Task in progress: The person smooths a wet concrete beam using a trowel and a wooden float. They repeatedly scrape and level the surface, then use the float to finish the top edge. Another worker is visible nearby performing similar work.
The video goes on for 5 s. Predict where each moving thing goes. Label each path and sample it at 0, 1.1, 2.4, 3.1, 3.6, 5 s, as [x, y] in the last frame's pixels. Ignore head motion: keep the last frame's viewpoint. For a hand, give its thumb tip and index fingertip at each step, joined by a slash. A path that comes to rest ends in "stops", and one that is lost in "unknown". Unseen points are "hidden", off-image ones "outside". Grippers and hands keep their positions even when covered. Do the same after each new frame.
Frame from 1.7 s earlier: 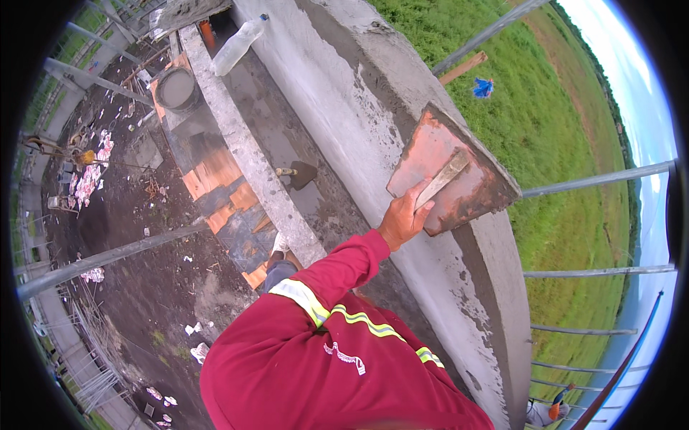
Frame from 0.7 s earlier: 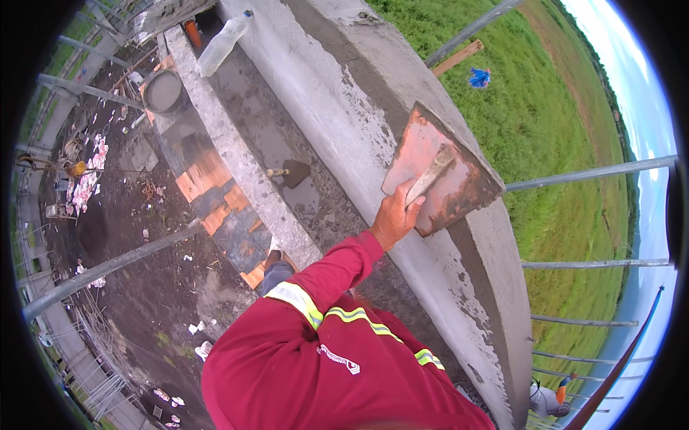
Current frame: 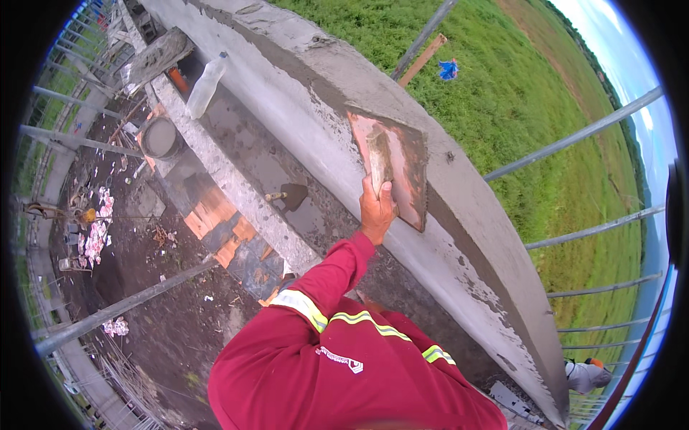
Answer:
wooden plastering float: [389, 166] [361, 195] [357, 144] [354, 128] [389, 213] [460, 141]
left hand: [383, 181]/[377, 171] [355, 179]/[341, 167] [355, 117]/[333, 108] [361, 103]/[339, 98] [384, 202]/[371, 187] [466, 137]/[464, 122]
right hand: [353, 311]/[360, 292] [347, 299]/[351, 288] [349, 295]/[351, 288] [345, 299]/[350, 287] [345, 298]/[348, 288] [340, 296]/[344, 288]

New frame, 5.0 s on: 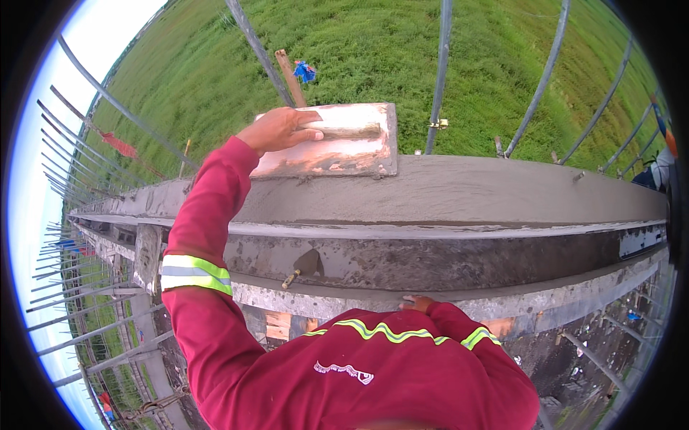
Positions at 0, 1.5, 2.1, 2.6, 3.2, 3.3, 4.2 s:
wooden plastering float: [326, 140] [261, 242] [429, 222] [493, 187] [359, 223] [414, 218] [231, 276]
left hand: [321, 136]/[317, 120] [251, 244]/[240, 232] [420, 221]/[405, 205] [509, 184]/[492, 171] [345, 219]/[331, 212] [424, 212]/[405, 203] [222, 270]/[213, 269]

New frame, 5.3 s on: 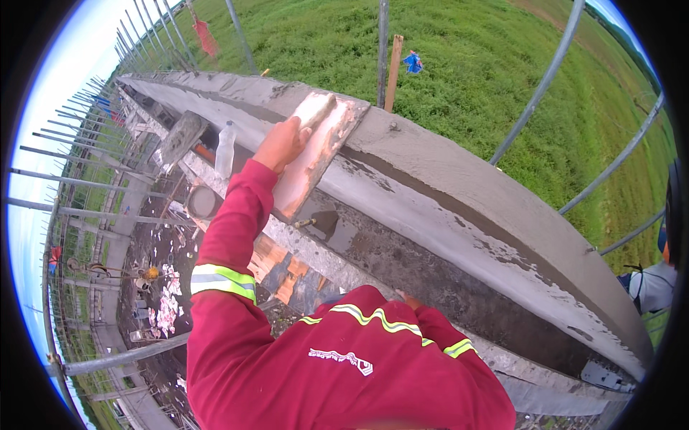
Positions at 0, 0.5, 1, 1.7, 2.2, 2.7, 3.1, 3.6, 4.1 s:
wooden plastering float: [312, 148] [321, 160] [324, 171] [292, 153] [295, 133] [349, 148] [428, 216] [371, 166] [377, 186]
left hand: [306, 135]/[294, 136] [317, 142]/[304, 141] [315, 154]/[302, 155] [283, 136]/[276, 138] [280, 135]/[289, 135] [347, 168]/[346, 165] [418, 231]/[415, 211] [372, 183]/[369, 180] [360, 212]/[356, 192]

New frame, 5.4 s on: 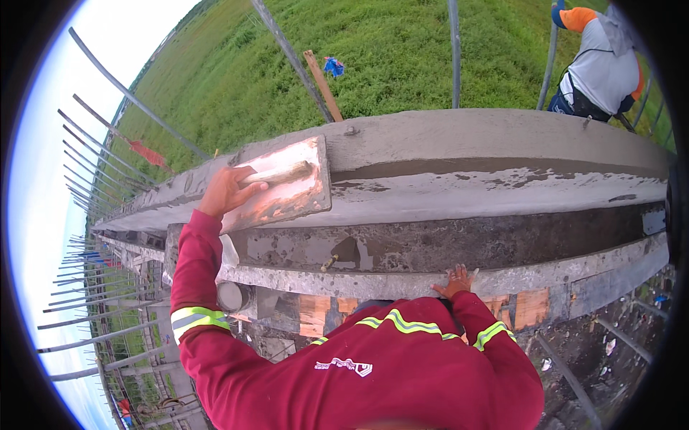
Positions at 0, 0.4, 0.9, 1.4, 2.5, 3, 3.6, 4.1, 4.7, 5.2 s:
wooden plastering float: [277, 183] [301, 179] [300, 179] [300, 180] [516, 213] [316, 203] [354, 211] [370, 190] [289, 202] [330, 179]
left hand: [266, 185]/[257, 176] [287, 180]/[277, 172] [287, 182]/[275, 173] [287, 185]/[277, 175] [532, 218]/[528, 203] [304, 222]/[315, 203] [350, 227]/[365, 211] [367, 206]/[385, 188] [277, 212]/[272, 200] [317, 182]/[309, 171]

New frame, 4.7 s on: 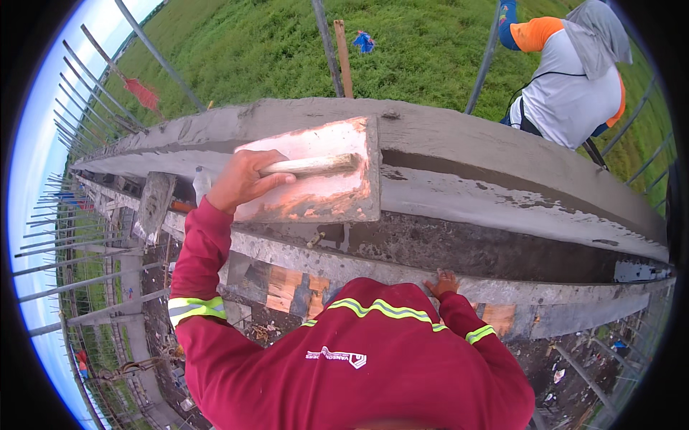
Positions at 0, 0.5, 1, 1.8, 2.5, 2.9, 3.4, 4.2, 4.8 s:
wooden plastering float: [308, 172] [356, 156] [509, 173] [441, 215] [412, 197] [444, 231] [478, 224] [394, 200] [456, 179]
left hand: [294, 180]/[287, 166] [344, 157]/[334, 143] [516, 170]/[498, 153] [428, 237]/[453, 219] [406, 211]/[428, 203] [436, 251]/[448, 240] [372, 267]/[372, 254] [368, 270]/[367, 258] [368, 271]/[368, 258]

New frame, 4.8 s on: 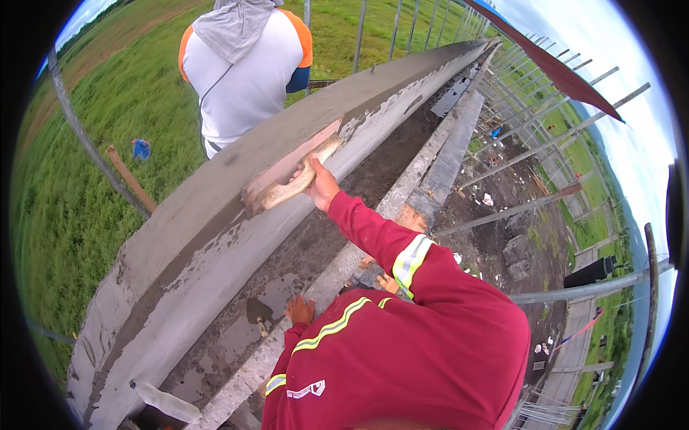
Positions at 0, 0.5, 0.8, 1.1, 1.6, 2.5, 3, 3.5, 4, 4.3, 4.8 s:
wooden plastering float: [296, 169] [341, 187] [375, 171] [392, 154] [401, 114] [379, 141] [377, 109] [364, 141] [389, 99] [403, 112] [416, 104]
left hand: [313, 301]/[301, 296] [313, 297]/[302, 298] [317, 289]/[308, 292] [322, 296]/[315, 298] [319, 299]/[311, 301] [302, 309]/[296, 316] [300, 304]/[295, 313] [302, 301]/[297, 308] [305, 292]/[296, 305] [316, 279]/[305, 295] [324, 271]/[308, 282]
right hand: [314, 155]/[300, 165] [349, 172]/[338, 183] [384, 160]/[375, 169] [399, 145]/[388, 147] [406, 106]/[396, 107] [389, 133]/[384, 137] [391, 104]/[386, 108] [377, 137]/[373, 141] [398, 99]/[393, 104] [414, 107]/[411, 112] [423, 106]/[421, 100]

